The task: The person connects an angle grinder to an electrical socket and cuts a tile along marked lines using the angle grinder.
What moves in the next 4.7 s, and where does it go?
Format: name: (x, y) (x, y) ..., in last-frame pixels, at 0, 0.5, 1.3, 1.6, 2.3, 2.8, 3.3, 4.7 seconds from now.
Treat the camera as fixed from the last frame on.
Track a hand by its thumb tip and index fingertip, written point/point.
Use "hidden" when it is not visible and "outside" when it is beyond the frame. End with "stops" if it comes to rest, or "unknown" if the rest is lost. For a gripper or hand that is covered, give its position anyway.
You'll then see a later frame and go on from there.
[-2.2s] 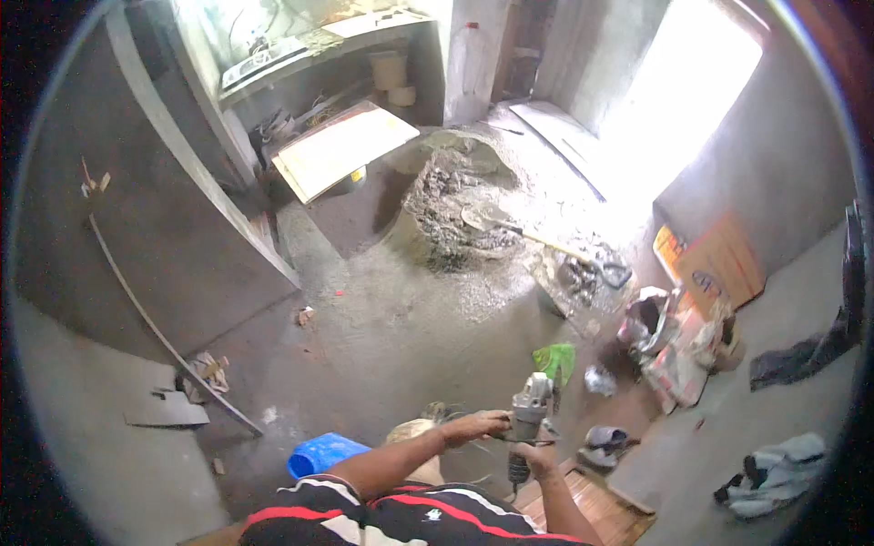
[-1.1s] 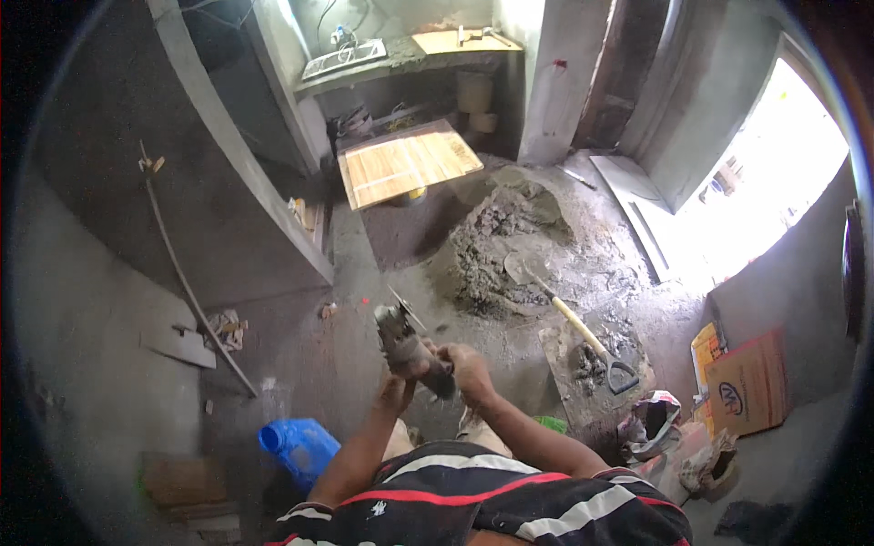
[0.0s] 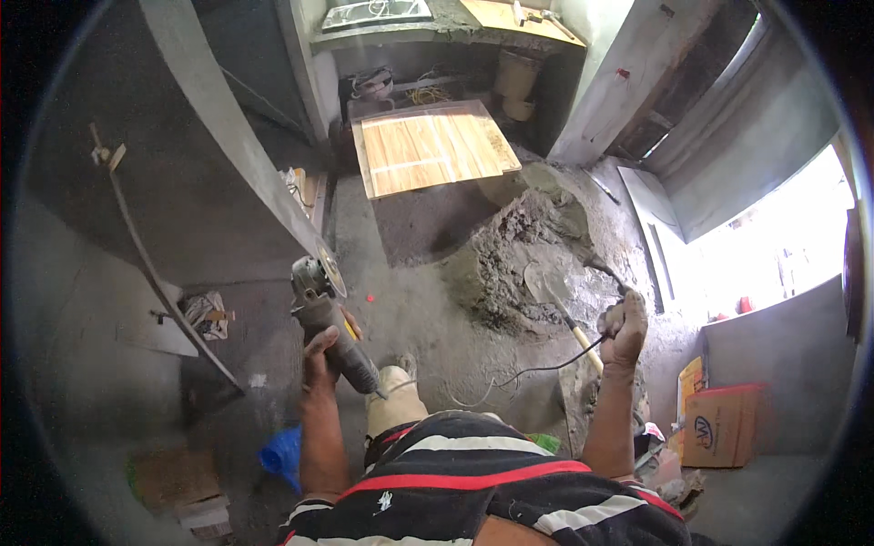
gray angle grinder: (330, 328) (321, 228) (402, 94) (438, 102) (474, 147) (490, 153) stops
grinder power cord with plug: (574, 358) (429, 170) (456, 115) (462, 103) hidden hidden hidden hidden
left hand: (333, 333)/(340, 307) (312, 222)/(333, 212) (409, 85)/(413, 89) (408, 95)/(409, 103) (419, 37)/(417, 36) (485, 29)/(484, 24) (485, 31)/(485, 30) (472, 54)/(469, 56)
right hand: (629, 293)/(621, 287) (465, 193)/(455, 196) (411, 120)/(411, 131) (436, 117)/(438, 123) (462, 157)/(468, 165) (483, 153)/(483, 163) stops

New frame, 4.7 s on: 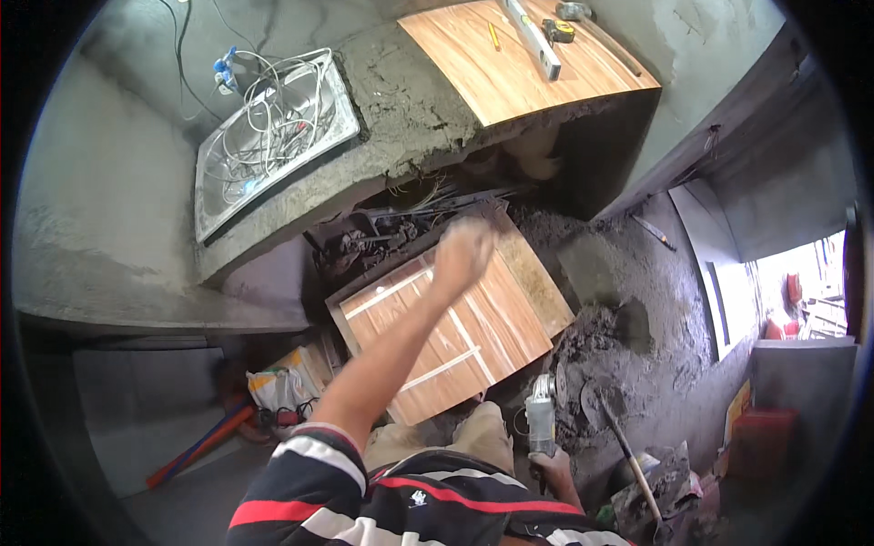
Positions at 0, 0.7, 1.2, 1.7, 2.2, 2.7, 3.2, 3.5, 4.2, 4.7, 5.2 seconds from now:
gray angle grinder: (542, 426) (422, 407) (451, 392) (431, 350) (403, 342) (496, 331) (486, 305) (483, 302) (483, 307) stops
grinder power cord with plug: hidden hidden hidden hidden (434, 365) (476, 392) (499, 364) (499, 364) (513, 350) (486, 404) (412, 419)
left hand: (492, 246)/(485, 238) (442, 424)/(437, 405) (460, 404)/(462, 389) (442, 384)/(449, 342) (387, 358)/(396, 342) (369, 362)/(365, 347) (429, 338)/(425, 319) (484, 316)/(467, 298) (490, 319)/(472, 297) (463, 378)/(457, 373) (423, 405)/(431, 401)
right hand: (532, 456)/(534, 452) (422, 455)/(443, 446) (433, 427)/(450, 414) (407, 394)/(434, 379) (391, 378)/(402, 369) (476, 351)/(484, 354) (473, 326)/(487, 327) (468, 323)/(482, 324) (514, 359)/(519, 356) (488, 422)/(490, 416) (413, 427)/(420, 418)

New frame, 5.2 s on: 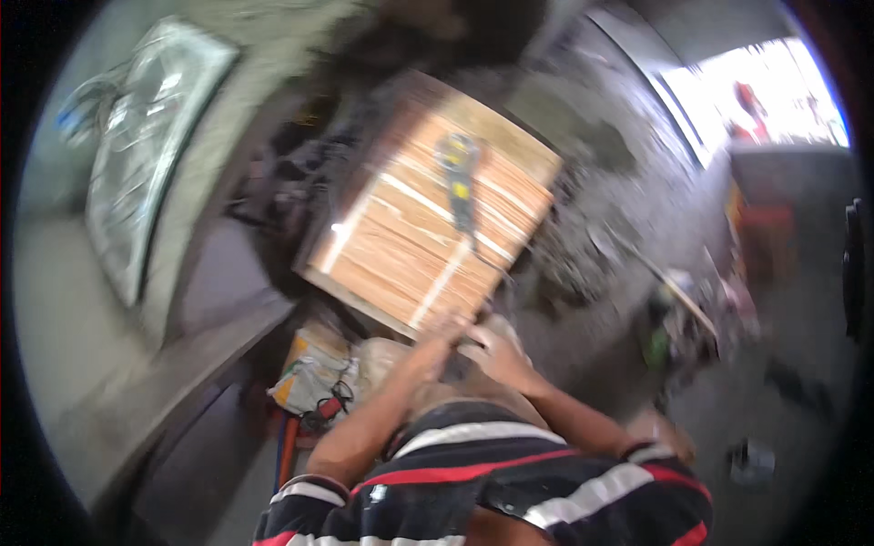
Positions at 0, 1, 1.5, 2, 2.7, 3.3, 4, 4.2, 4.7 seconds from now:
grinder power cord with plug: (464, 341) (385, 308) (356, 301) (181, 241) (320, 272) (747, 434) hidden (77, 186) (125, 114)
white extension socket: (78, 126) (78, 126) (78, 128) (69, 169) (96, 144) (104, 138) (93, 132) (98, 147) (93, 143)
left hand: (468, 319)/(472, 309) (105, 131)/(95, 142) (90, 126)/(92, 122) (84, 163)/(87, 158) (106, 154)/(111, 147) (113, 140)/(120, 135) (103, 143)/(111, 134) stops
right hand: (469, 349)/(470, 334) (412, 313)/(411, 302) (384, 313)/(387, 299) (200, 250)/(199, 231) (324, 282)/(329, 273) (738, 439)/(738, 435) unknown

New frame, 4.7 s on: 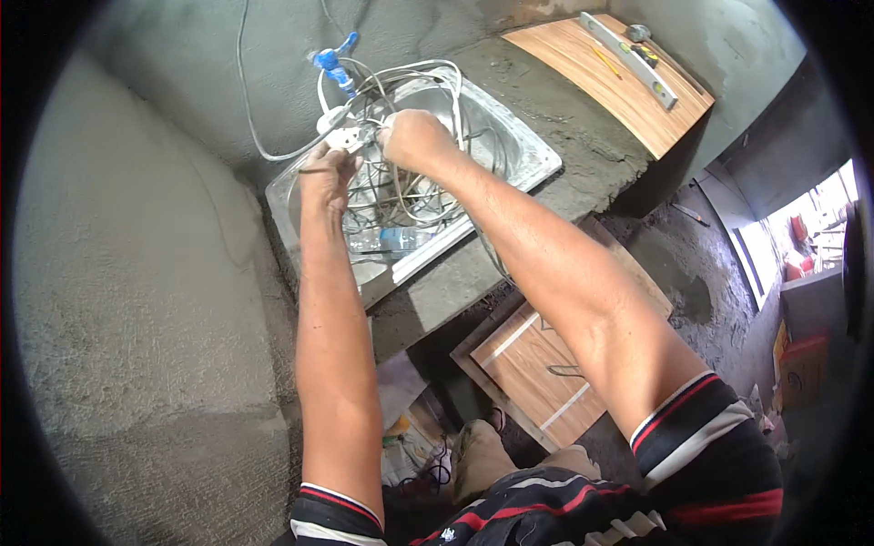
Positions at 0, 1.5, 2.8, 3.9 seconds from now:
grinder power cord with plug: (385, 132) (361, 126) (563, 332) (563, 332)
left hand: (343, 151)/(344, 131) (340, 148)/(336, 134) (320, 200)/(316, 194) unknown
right hand: (384, 136)/(392, 139) (363, 130)/(375, 129) (635, 193)/(623, 181) (672, 453)/(672, 450)

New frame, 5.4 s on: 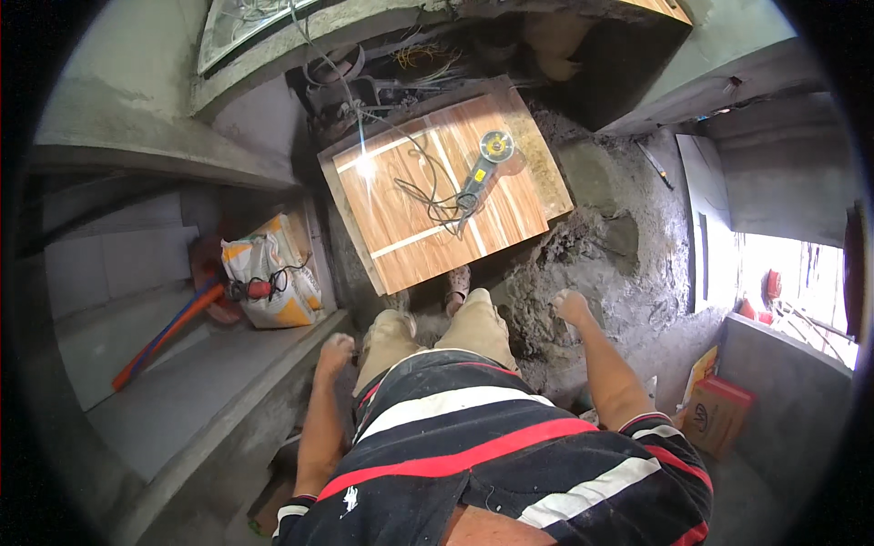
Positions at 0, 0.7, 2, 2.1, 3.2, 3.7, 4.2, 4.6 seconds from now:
left hand: (350, 339)/(353, 343) (340, 335)/(342, 331) (514, 369)/(520, 368) (516, 371)/(521, 370) (515, 378)/(521, 381) (514, 373)/(520, 380) stops
right hand: (552, 302)/(554, 299) (539, 331)/(541, 329) (217, 480)/(210, 466) (221, 476)/(215, 463) (232, 412)/(232, 404) (230, 405)/(235, 394) (232, 398)/(236, 388) (236, 395)/(239, 385)

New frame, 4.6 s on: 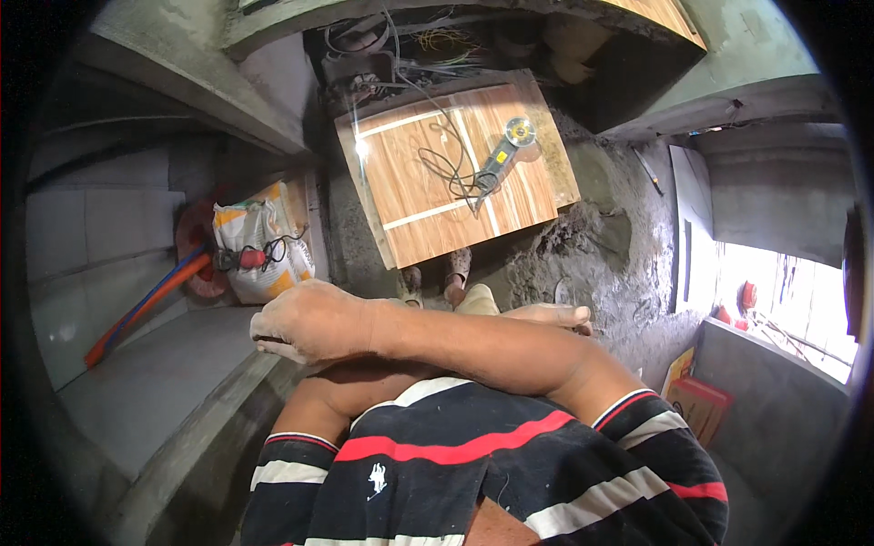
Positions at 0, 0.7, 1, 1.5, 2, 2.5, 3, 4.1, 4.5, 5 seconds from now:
gray angle grinder: (503, 154) (503, 154) (503, 154) (503, 154) (503, 154) (503, 154) (503, 154) (541, 172) (566, 215) (505, 225)
grinder power cord with plug: (434, 108) (434, 108) (434, 108) (434, 108) (434, 108) (434, 108) (434, 108) (380, 191) (317, 214) (455, 108)
left hand: (591, 321)/(587, 334) (548, 305)/(538, 309) (416, 265)/(414, 272) (358, 304)/(359, 298) (367, 287)/(369, 289) (361, 290)/(360, 292) (393, 276)/(394, 277) (382, 202)/(382, 205) (295, 214)/(294, 213) (407, 183)/(400, 173)
right hand: (268, 346)/(273, 333) (293, 304)/(289, 293) (494, 221)/(484, 220) (517, 340)/(517, 339) (500, 328)/(499, 328) (513, 329)/(513, 332) (521, 193)/(520, 199) (538, 164)/(540, 170) (562, 213)/(562, 213) (504, 233)/(502, 227)

